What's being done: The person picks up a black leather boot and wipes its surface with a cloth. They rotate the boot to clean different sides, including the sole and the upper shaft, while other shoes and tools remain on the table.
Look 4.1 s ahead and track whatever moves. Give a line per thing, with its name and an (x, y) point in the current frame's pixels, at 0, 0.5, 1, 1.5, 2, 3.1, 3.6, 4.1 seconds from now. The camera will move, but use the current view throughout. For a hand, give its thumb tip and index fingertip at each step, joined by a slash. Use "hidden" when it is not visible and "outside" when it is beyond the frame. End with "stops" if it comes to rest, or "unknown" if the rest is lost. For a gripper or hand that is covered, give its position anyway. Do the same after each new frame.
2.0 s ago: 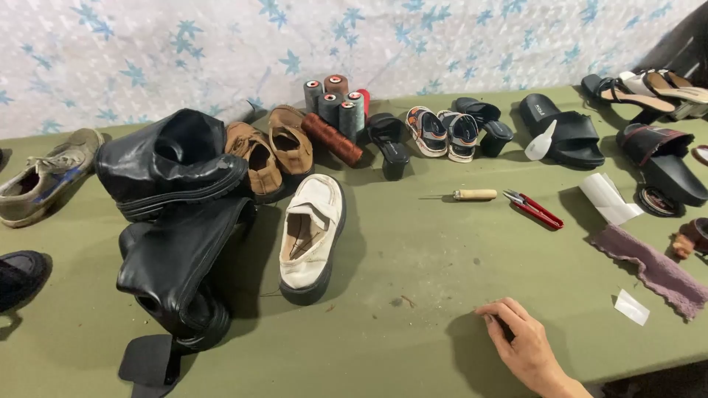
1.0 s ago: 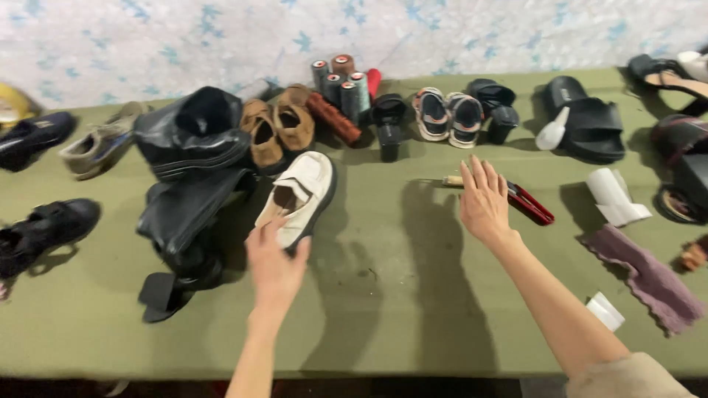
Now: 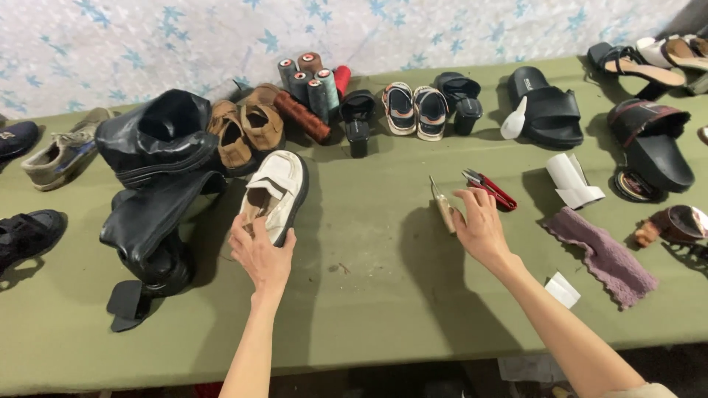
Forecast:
white loafer: (273, 198) (274, 200) (272, 201) (274, 199) (275, 200) (276, 181) (279, 188) (299, 195)
wooden-handled awl: (445, 210) (465, 211) stops
white plastic cylindrical holder: (573, 180) (573, 180) (567, 179) (557, 173) (589, 177) stops
left hand: (287, 234)/(265, 224) (290, 235)/(264, 225) (288, 235)/(262, 227) (289, 234)/(263, 226) (289, 235)/(264, 226) (291, 220)/(266, 215) (290, 226)/(268, 221) (300, 236)/(277, 234)
right hand: (456, 213)/(457, 194) (572, 206)/(578, 192) (558, 193)/(586, 185) (561, 185)/(574, 161) (532, 180)/(548, 161) (458, 126)/(486, 115) (465, 120)/(488, 107) (450, 136)/(448, 115)

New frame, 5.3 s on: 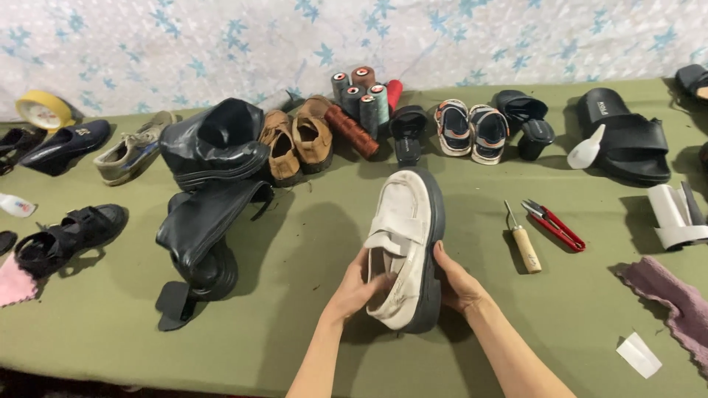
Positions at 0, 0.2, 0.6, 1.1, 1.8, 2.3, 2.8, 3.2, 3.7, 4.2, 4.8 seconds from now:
white loafer: (404, 249) (405, 248) (359, 225) (273, 230) (296, 234) (296, 234) (296, 234) (296, 234) (296, 234) (296, 234) (267, 229)
tall black leather boot: (206, 235) (206, 235) (206, 235) (206, 235) (194, 232) (86, 190) (214, 181) (362, 154) (443, 265) (467, 252) (462, 249)
left hand: (393, 276)/(385, 242) (382, 266)/(389, 254) (337, 243)/(343, 233) (244, 215)/(246, 198) (199, 207)/(199, 205) (16, 170)/(15, 179) (114, 90)/(92, 117) (255, 72)/(254, 69) (526, 273)/(540, 238) (306, 270)/(275, 229) (268, 272)/(235, 251)
right hand: (441, 236)/(411, 254) (443, 240)/(418, 251) (458, 225)/(416, 222) (441, 227)/(415, 223) (427, 230)/(406, 226) (425, 230)/(407, 223) (439, 240)/(427, 231) (491, 233)/(480, 225) (564, 226)/(514, 223) (590, 245)/(516, 227) (532, 246)/(500, 239)

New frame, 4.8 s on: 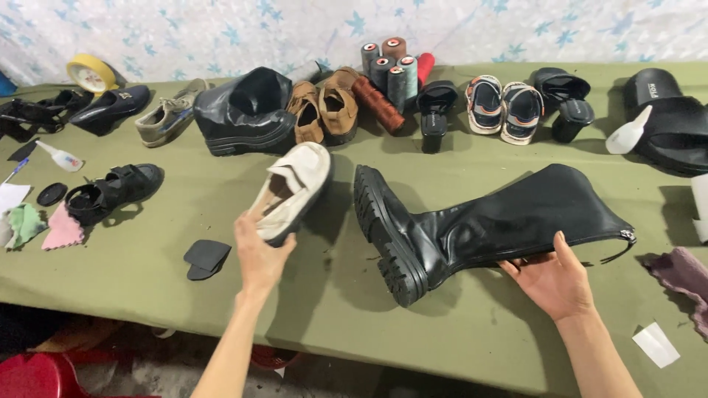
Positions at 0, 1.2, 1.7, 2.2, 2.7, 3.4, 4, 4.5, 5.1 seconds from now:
white loafer: (291, 193) (250, 189) stops
tall black leather boot: (481, 229) (486, 234) (485, 242) (486, 245) (467, 221) (409, 207) (400, 212) (403, 211) (447, 232)
wooden-handled awl: (545, 227) (545, 227) (545, 227) (545, 227) (545, 227) (545, 227) (567, 215) (649, 217) (659, 226)
red thread snips: (581, 213) (581, 213) (581, 213) (581, 213) (581, 213) (581, 213) (574, 205) (657, 202) (675, 213)
left hand: (290, 236)/(260, 214) (406, 247)/(355, 214) (394, 226)/(340, 197) (403, 230)/(348, 207) (376, 200)/(331, 181) (436, 213)/(441, 211) (424, 221)/(431, 225) (430, 221)/(435, 222) (524, 292)/(533, 264)
right hand: (556, 230)/(522, 222) (588, 234)/(573, 221) (602, 236)/(583, 223) (638, 243)/(611, 224) (638, 237)/(620, 210) (502, 243)/(519, 199) (572, 237)/(588, 203) (638, 237)/(663, 196) (653, 292)/(659, 261)

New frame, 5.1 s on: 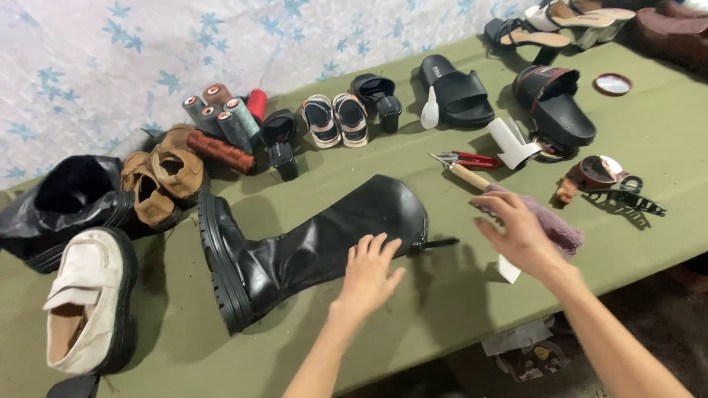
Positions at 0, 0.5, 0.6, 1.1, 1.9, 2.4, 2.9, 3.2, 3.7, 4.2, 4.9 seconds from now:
tall black leather boot: (313, 249) (320, 246) (320, 244) (341, 244) (343, 247) (348, 242) (338, 247) (337, 248) (334, 248) (341, 244) (347, 239)
white plastic cylindrical holder: (512, 143) (512, 143) (512, 143) (512, 143) (514, 140) (502, 122) (484, 135) stops
small orange-brown polishing cloth: (566, 191) (566, 191) (566, 191) (566, 191) (566, 191) (566, 191) (566, 191) (557, 183) (597, 163) (591, 167) (303, 236)
left hand: (399, 270)/(396, 243) (230, 263)/(183, 259) (235, 262)/(195, 257) (268, 255)/(240, 255) (249, 266)/(243, 256) (250, 266)/(243, 257) (247, 267)/(242, 257) (247, 268)/(244, 259) (244, 270)/(240, 261) (248, 269)/(243, 260) (251, 266)/(242, 260)
right hand: (478, 226)/(471, 201) (400, 210)/(424, 200) (403, 207)/(426, 204) (425, 205)/(429, 172) (514, 157)/(523, 143) (504, 144)/(521, 129) (570, 172)/(566, 186) (564, 171)/(559, 179) (591, 156)/(598, 160) (599, 161)/(593, 170) (315, 236)/(304, 231)

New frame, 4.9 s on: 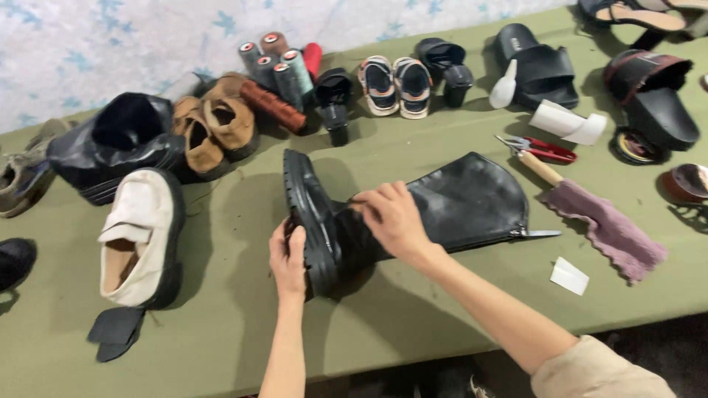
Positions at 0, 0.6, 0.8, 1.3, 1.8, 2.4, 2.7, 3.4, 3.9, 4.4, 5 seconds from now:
tall black leather boot: (398, 216) (393, 222) (394, 221) (392, 224) (391, 221) (399, 215) (398, 223) (397, 220) (394, 224) (389, 223) (383, 224)
small orange-brown polishing cloth: (358, 207) (496, 176) (402, 190) (497, 164) (461, 172) (385, 216) (468, 196) (480, 169) (476, 167) (666, 148) (699, 180)
right hand: (367, 208)/(357, 201) (490, 180)/(489, 173) (407, 193)/(404, 188) (496, 164)/(494, 164) (467, 180)/(459, 177) (389, 220)/(396, 220) (464, 197)/(467, 195) (480, 173)/(478, 174) (478, 170)/(480, 174) (668, 147)/(663, 149) (706, 178)/(701, 182)

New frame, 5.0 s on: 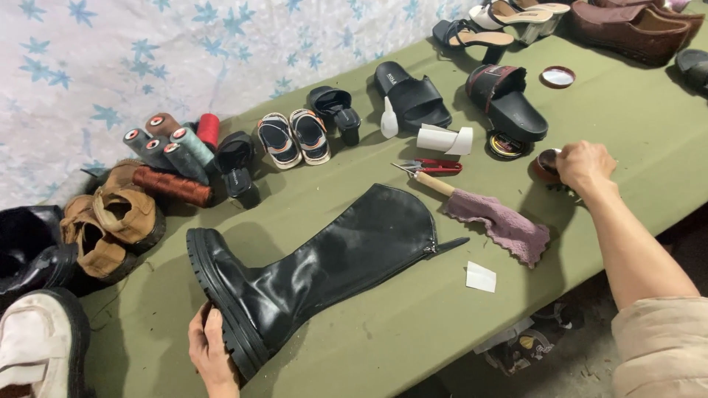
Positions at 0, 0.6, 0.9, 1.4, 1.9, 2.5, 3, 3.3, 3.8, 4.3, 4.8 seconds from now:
tall black leather boot: (310, 274) (325, 264) (318, 267) stops
small orange-brown polishing cloth: (558, 159) (274, 287) (302, 283) (286, 283) (384, 230) (405, 199) (312, 291) (421, 216) (333, 293) (327, 274) (436, 210)
right hand: (561, 156)/(560, 160) (286, 285)/(284, 282) (306, 287)/(312, 284) (293, 288)/(299, 290) (385, 234)/(393, 232) (405, 200)/(409, 203) (322, 293)/(327, 289) (420, 220)/(427, 217) (344, 292)/(344, 289) (335, 276)/(338, 276) (437, 214)/(439, 214)

